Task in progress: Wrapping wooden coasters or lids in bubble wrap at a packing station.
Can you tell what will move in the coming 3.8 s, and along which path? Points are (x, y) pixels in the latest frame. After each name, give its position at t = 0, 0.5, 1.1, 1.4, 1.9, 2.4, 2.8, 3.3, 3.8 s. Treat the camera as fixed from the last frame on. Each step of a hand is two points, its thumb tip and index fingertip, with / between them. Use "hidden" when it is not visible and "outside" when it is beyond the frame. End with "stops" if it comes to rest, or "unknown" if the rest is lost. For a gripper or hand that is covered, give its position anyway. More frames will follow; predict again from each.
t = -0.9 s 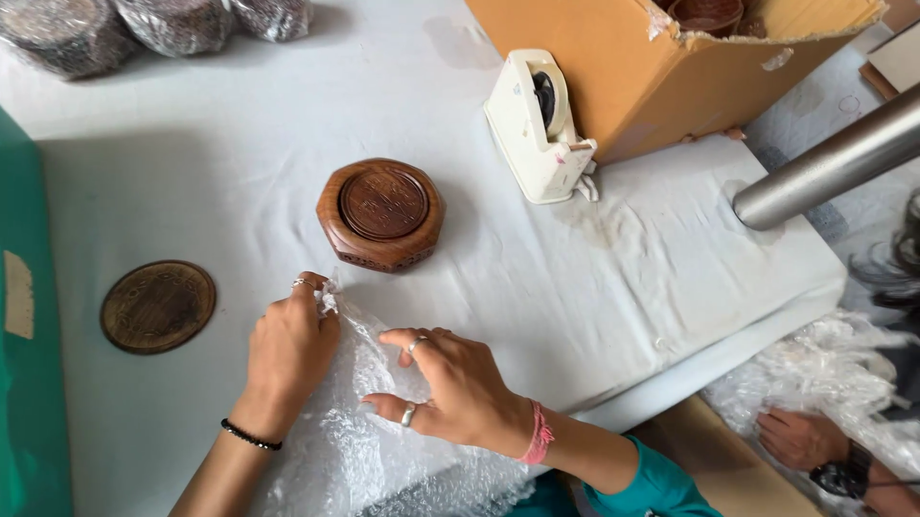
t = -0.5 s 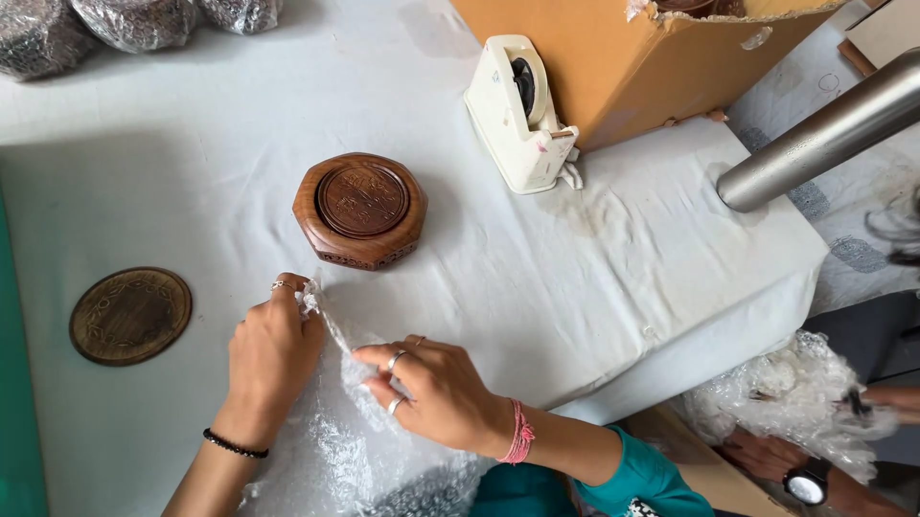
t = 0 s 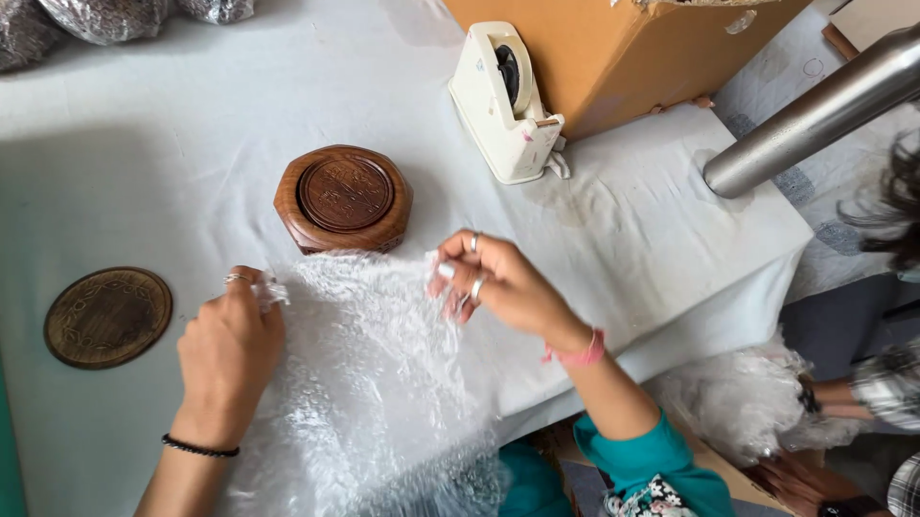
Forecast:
clear bubble wrap sheet: (362, 388) (371, 377) (359, 372) (354, 372) (348, 382) (397, 377) (386, 379) (359, 386) (346, 376)
left hand: (265, 300)/(251, 278) (240, 299)/(224, 279) (200, 290)/(213, 288) (188, 286)/(196, 265) (200, 282)/(161, 274) (271, 293)/(273, 281) (214, 301)/(216, 284) (178, 285)/(189, 272) (245, 284)/(236, 273)
right hand: (446, 266)/(435, 266) (422, 226)/(413, 222) (432, 245)/(401, 236) (405, 243)/(397, 218) (417, 241)/(394, 225) (429, 251)/(390, 215) (386, 287)/(402, 216) (385, 280)/(384, 226) (363, 308)/(379, 213)

